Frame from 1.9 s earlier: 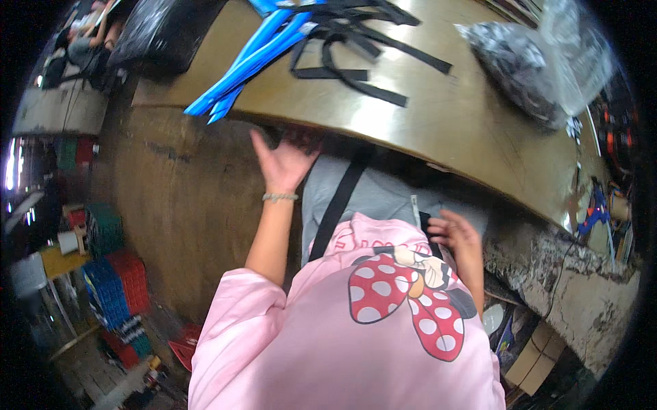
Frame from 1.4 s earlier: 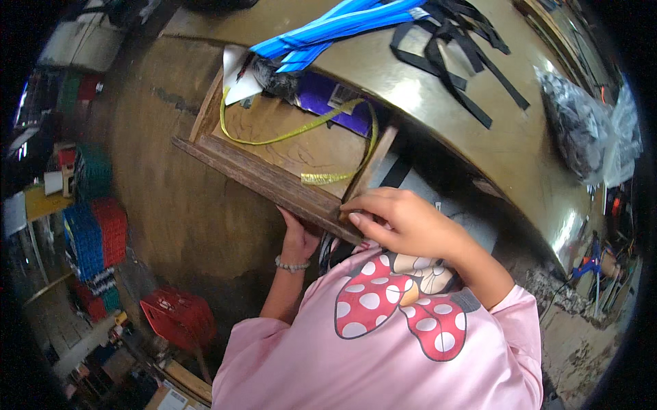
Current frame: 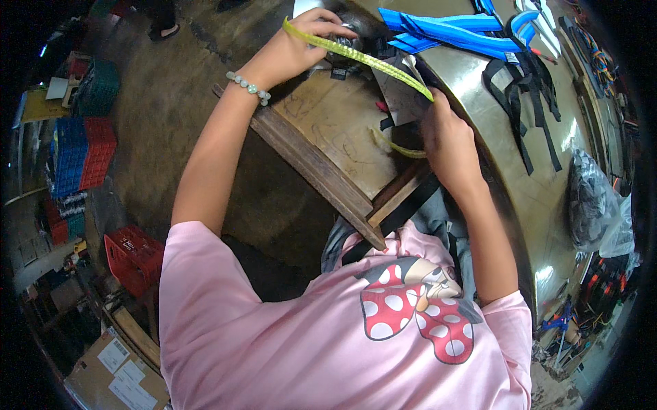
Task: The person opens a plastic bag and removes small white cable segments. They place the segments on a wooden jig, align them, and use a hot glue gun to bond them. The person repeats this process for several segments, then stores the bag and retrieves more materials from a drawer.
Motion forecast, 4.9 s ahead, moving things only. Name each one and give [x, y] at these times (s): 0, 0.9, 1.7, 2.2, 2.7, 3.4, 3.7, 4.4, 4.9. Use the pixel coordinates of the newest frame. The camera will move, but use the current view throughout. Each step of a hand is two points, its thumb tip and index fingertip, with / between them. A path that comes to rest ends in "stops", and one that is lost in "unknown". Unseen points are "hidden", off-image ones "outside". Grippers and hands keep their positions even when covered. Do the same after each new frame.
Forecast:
wooden drawer: [334, 138] [334, 138] [334, 138] [334, 138] [334, 138] [334, 138] [334, 138] [325, 133] [357, 93]
yellow measuring tape: [370, 60] [390, 59] [377, 77] [376, 97] [401, 135] [398, 125] [399, 124] [425, 129] hidden
flat purple package: [406, 90] [404, 92] [404, 89] [400, 91] [404, 87] [423, 84] [424, 83] [404, 105] hidden
white paper sheet: [306, 8] [306, 8] [306, 8] [277, 19] [337, 130] [315, 117] [315, 117] [315, 117] hidden
small bag of dark pieces: [349, 36] [339, 40] [346, 65] [346, 65] [346, 65] [346, 65] [346, 65] [346, 65] hidden
left hand: [329, 49]/[352, 33] [344, 76]/[354, 30] [315, 130]/[332, 117] [257, 7]/outside [319, 128]/[337, 125] [389, 73]/[400, 64] [388, 68]/[401, 64] [287, 157]/[306, 142] [335, 79]/[355, 70]
right hand: [427, 124]/[432, 94] [435, 116]/[435, 103] [428, 125]/[431, 99] [421, 128]/[425, 99] [430, 130]/[431, 100] [442, 121]/[439, 102] [443, 122]/[438, 102] [385, 183]/[371, 144] [496, 283]/[491, 256]

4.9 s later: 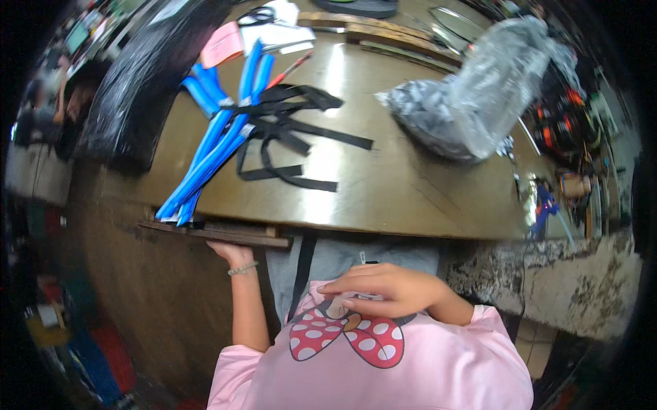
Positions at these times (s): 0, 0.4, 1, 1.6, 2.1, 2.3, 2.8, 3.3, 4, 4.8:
clear plastic bag of labels: [467, 102] [467, 102] [466, 110] [478, 109] [483, 117] [460, 132] [513, 134] [489, 136] [513, 159] [510, 68]
black and white label strip: hidden [558, 185] [514, 189] [516, 156] [515, 131] stops
left hand: [203, 230]/[213, 210] [171, 241]/[158, 244] [428, 166]/[429, 87] [494, 109]/[494, 97] [518, 141]/[460, 77] [505, 162]/[487, 130] [531, 141]/[520, 137] [508, 152]/[495, 141] [559, 154]/[550, 141] [484, 69]/[477, 75]

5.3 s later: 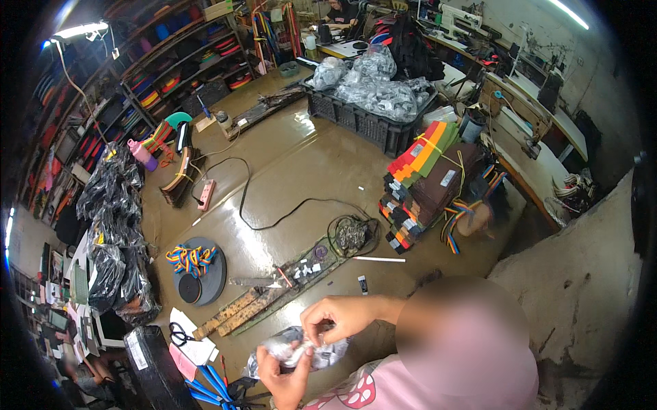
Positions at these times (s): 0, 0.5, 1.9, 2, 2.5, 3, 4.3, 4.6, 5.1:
clear plastic bag of labels: [296, 354] [345, 314] [410, 89] [410, 89] [410, 89] [410, 89] hidden hidden hidden
clear plastic bag of labels: [331, 73] [331, 73] [331, 73] [331, 73] [331, 73] [331, 73] [357, 69] [380, 67] [384, 69]
left hand: [307, 353]/[295, 353] [338, 310]/[333, 296] [315, 339]/[308, 331] [314, 344]/[306, 336] stops
right hand: [326, 343]/[321, 346] [355, 297]/[340, 284] [363, 76]/[359, 67] [352, 96]/[346, 82] [379, 91]/[386, 84] [381, 82]/[392, 81] [366, 59]/[361, 53] [390, 59]/[391, 51] [346, 81]/[340, 69]

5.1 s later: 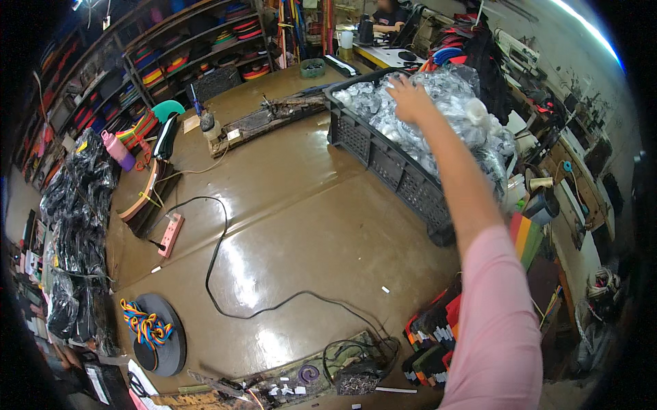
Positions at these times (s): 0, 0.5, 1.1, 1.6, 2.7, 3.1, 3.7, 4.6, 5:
clear bag of black and white labels: [395, 125] [394, 120] [403, 118] [403, 109] [393, 92] [327, 11] outside outside outside
right hand: [396, 106]/[390, 84] [400, 140]/[405, 137] [404, 127]/[410, 122] [402, 129]/[406, 118] [403, 93]/[414, 97] outside unknown

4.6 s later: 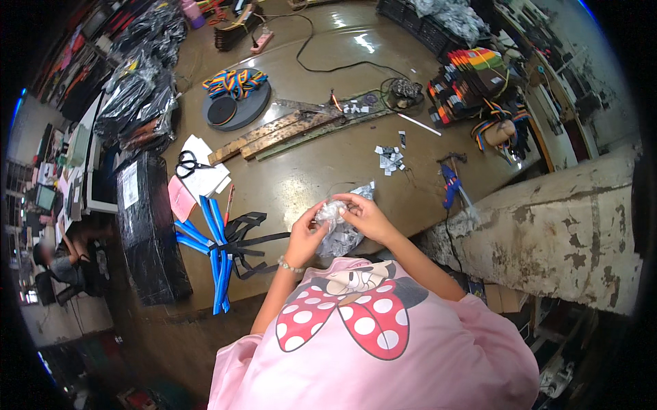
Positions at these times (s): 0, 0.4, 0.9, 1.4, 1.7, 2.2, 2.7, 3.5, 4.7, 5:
clear bag of black and white labels: [342, 220] [338, 213] [317, 179] [303, 178] [319, 170] [313, 156] [340, 183] [320, 194] [309, 196] [321, 191]
left hand: [328, 224]/[325, 202] [332, 215]/[325, 202] [330, 190]/[330, 190] [315, 159]/[317, 165] [293, 162]/[290, 156] [257, 172]/[264, 161] [331, 205]/[331, 196] [313, 214]/[302, 188] [258, 220]/[263, 210] [280, 208]/[266, 205]
right hand: [342, 213]/[334, 199] [340, 213]/[332, 198] [337, 193]/[322, 191] [320, 164]/[318, 157] [314, 142]/[313, 131] [352, 92]/[344, 85] [363, 134]/[347, 126] [338, 169]/[328, 169] [342, 151]/[336, 155] [360, 155]/[357, 135]

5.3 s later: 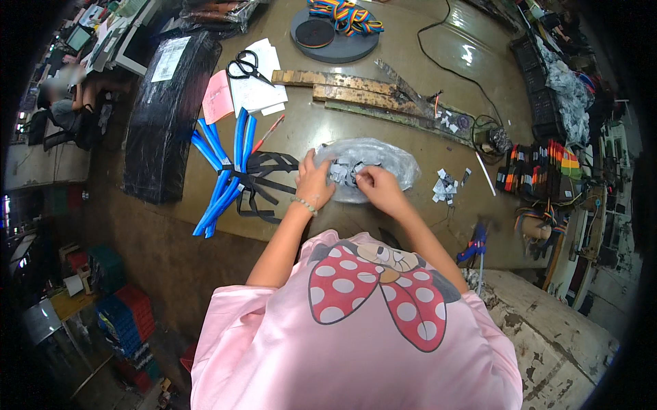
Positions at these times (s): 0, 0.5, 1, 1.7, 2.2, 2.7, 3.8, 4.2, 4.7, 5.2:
white printed label: hidden hidden hidden hidden hidden hidden hidden [360, 116] [362, 161] hidden
left hand: [328, 186]/[334, 158] [321, 186]/[331, 153] [313, 178]/[313, 144] [320, 166]/[313, 124] [358, 157]/[361, 150] [342, 169]/[339, 156] [336, 168]/[339, 163] [346, 139]/[352, 131] [354, 170]/[365, 152] [354, 158]/[339, 164]
right hand: [355, 181]/[359, 181] [379, 159]/[376, 160] [362, 178]/[361, 170] [370, 181]/[367, 173] [384, 162]/[377, 141] [344, 152]/[348, 148] [370, 177]/[362, 172] [382, 158]/[366, 158] [392, 162]/[386, 156] [387, 186]/[385, 179]

